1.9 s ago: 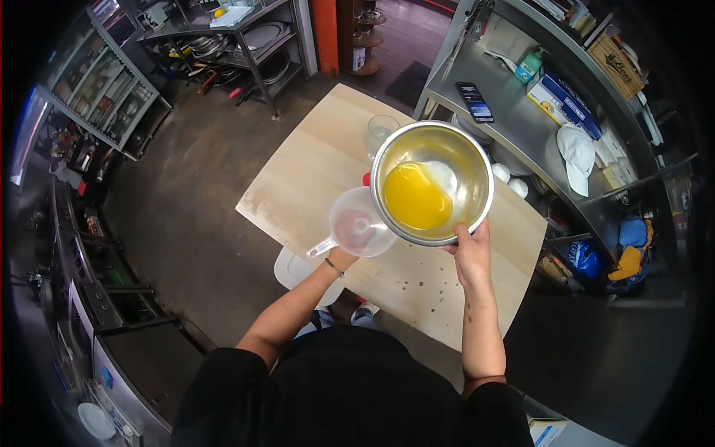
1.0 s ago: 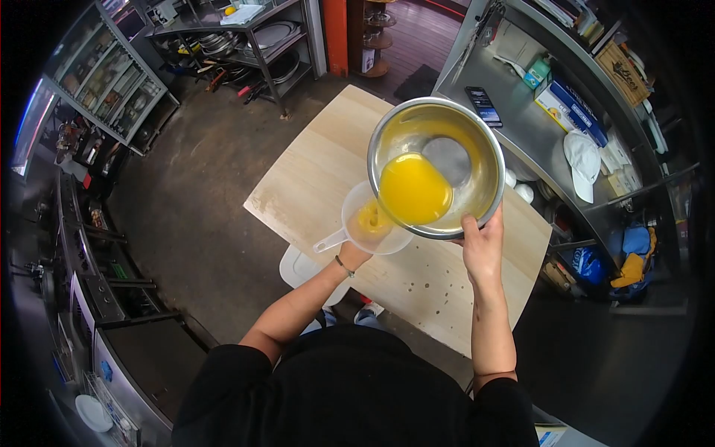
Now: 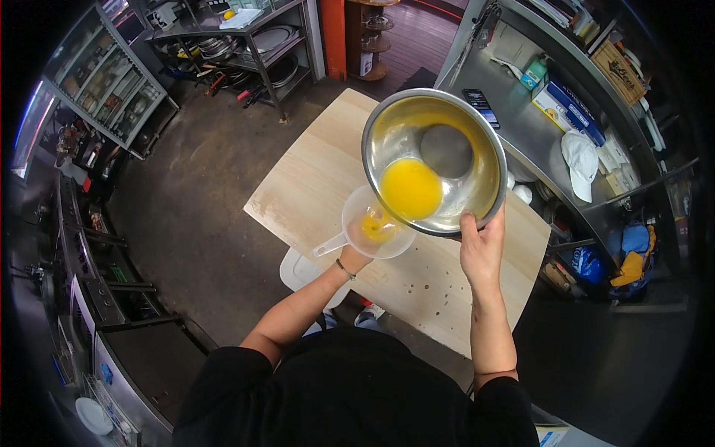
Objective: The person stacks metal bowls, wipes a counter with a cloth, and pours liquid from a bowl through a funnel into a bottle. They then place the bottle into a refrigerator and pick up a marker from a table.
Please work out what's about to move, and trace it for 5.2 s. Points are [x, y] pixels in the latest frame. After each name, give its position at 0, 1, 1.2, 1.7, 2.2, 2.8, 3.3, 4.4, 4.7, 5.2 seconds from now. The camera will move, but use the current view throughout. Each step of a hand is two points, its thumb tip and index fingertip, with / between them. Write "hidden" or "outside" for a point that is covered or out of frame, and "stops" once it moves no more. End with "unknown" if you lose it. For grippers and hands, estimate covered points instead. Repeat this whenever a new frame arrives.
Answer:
stainless steel mixing bowl: [433, 162] [408, 178] [406, 182] [400, 181] [363, 147] [108, 327] [93, 411] outside outside outside
clear plastic funnel: [378, 225] [383, 224] [384, 223] [381, 225] [360, 206] [196, 297] [133, 396] outside outside outside
translucent squeeze bottle with labels: hidden hidden hidden hidden [370, 239] [226, 326] [155, 412] hidden hidden hidden
left hand: [391, 229]/[387, 215] [395, 233]/[390, 213] [398, 220]/[393, 212] [400, 218]/[398, 204] [381, 202]/[373, 197] [214, 300]/[205, 292] [138, 396]/[134, 395] outside outside outside
right hand: [468, 208]/[487, 172] [457, 225]/[479, 187] [458, 223]/[481, 192] [454, 220]/[481, 191] [446, 191]/[473, 139] [179, 300]/[132, 287] [102, 392]/[85, 383] outside outside outside

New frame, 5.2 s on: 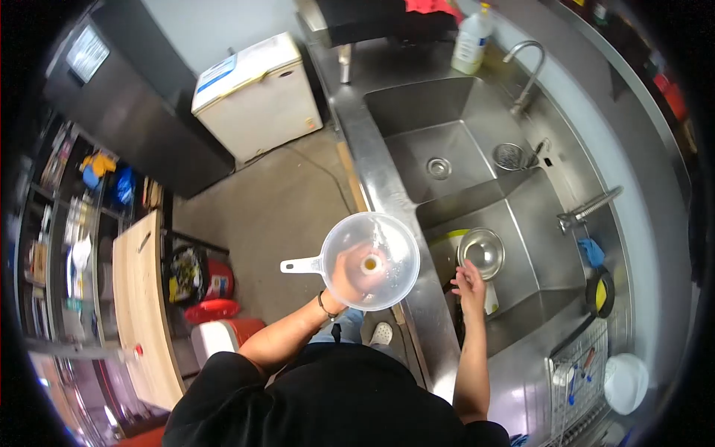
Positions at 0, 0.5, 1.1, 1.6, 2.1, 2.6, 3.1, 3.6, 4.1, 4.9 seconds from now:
clear plastic funnel: [370, 261] [457, 263] [480, 257] hidden hidden hidden hidden hidden hidden hidden
translucent squeeze bottle with labels: hidden [405, 281] [344, 298] [232, 351] [149, 396] [96, 431] hidden outside outside hidden
red nozzle cap: [139, 350] [139, 350] [139, 350] [139, 350] [139, 350] [139, 350] [139, 351] outside outside hidden
left hand: [385, 269]/[382, 258] [424, 281]/[421, 270] [356, 273]/[351, 266] [210, 343]/[208, 340] [141, 396]/[134, 386] [88, 423]/[88, 423] unknown
right hand: [455, 274]/[464, 260] [462, 308]/[482, 293] [483, 261]/[497, 252] [253, 365]/[239, 325] [166, 406]/[151, 387] [141, 368]/[132, 358] [140, 358]/[136, 350] outside outside unknown

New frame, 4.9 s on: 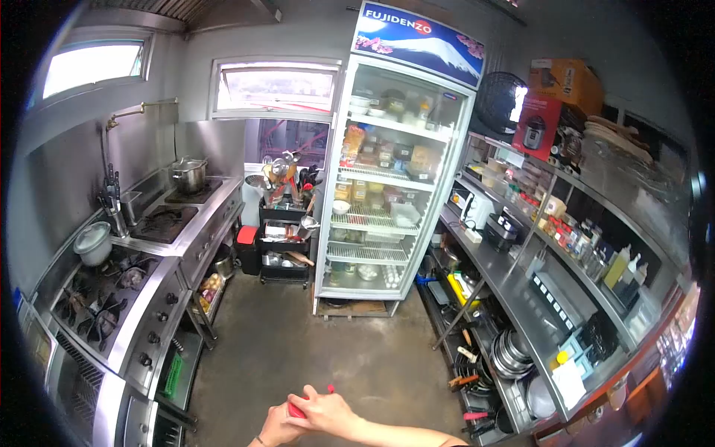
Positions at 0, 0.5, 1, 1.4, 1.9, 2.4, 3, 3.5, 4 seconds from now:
translucent squeeze bottle with labels: hidden hidden hidden [320, 236] [328, 223] [315, 231] [297, 220] [290, 229] [315, 212]
red nozzle cap: [297, 409] [285, 296] [313, 257] [324, 224] [331, 220] [324, 220] [301, 213] [295, 220] [325, 205]
glass refrigerator door: [385, 184] [385, 184] [385, 184] [385, 184] [385, 184] [385, 184] [401, 172] [407, 172] [482, 184]
left hand: [312, 423]/[304, 407] [297, 308]/[290, 299] [316, 269]/[315, 264] [328, 238]/[326, 232] [335, 224]/[337, 221] [323, 231]/[327, 229] [307, 219]/[305, 214] [299, 223]/[297, 221] [324, 210]/[327, 205]
right hand: [294, 416]/[293, 395] [286, 294]/[290, 280] [315, 237]/[331, 252] [327, 211]/[325, 209] [344, 210]/[338, 207] [320, 214]/[323, 210] [325, 196]/[325, 187] [321, 194]/[325, 191] [359, 225]/[376, 218]

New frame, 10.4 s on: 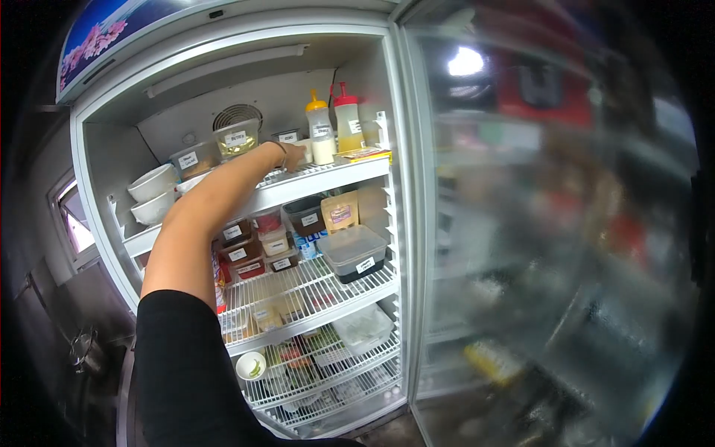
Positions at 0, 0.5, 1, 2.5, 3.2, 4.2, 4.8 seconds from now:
glass refrigerator door: [553, 229] [553, 229] [573, 269] hidden hidden hidden hidden

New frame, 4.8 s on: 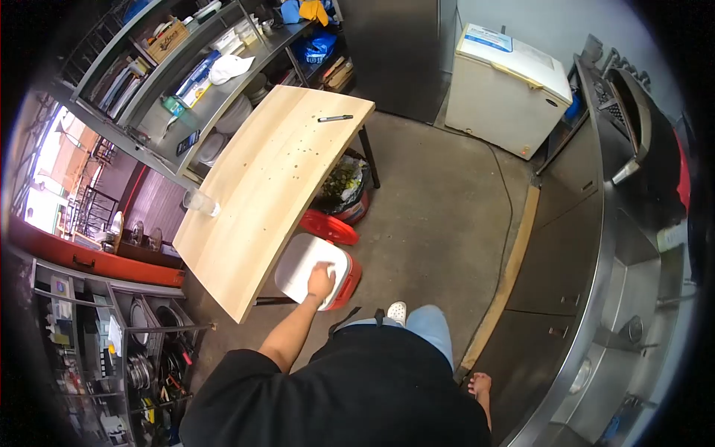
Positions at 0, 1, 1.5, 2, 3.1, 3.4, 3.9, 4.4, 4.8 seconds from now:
black trash bag with food scraps: [342, 182] [342, 182] [342, 182] [342, 182] [334, 184] [328, 191] [340, 178] stops
left hand: [333, 269]/[331, 262] [331, 201]/[307, 193] [331, 200]/[307, 192] [364, 210]/[359, 208] [319, 184]/[316, 185] [316, 193]/[313, 193] [322, 178]/[320, 175] [335, 159]/[334, 158] [326, 190]/[322, 194]
right hand: [476, 370]/[473, 371] [505, 213]/[505, 218] [505, 222]/[503, 228] [454, 217]/[456, 220] [407, 240]/[405, 244] [408, 240]/[406, 244] [405, 242]/[403, 246] [408, 240]/[405, 242] [413, 238]/[409, 242]

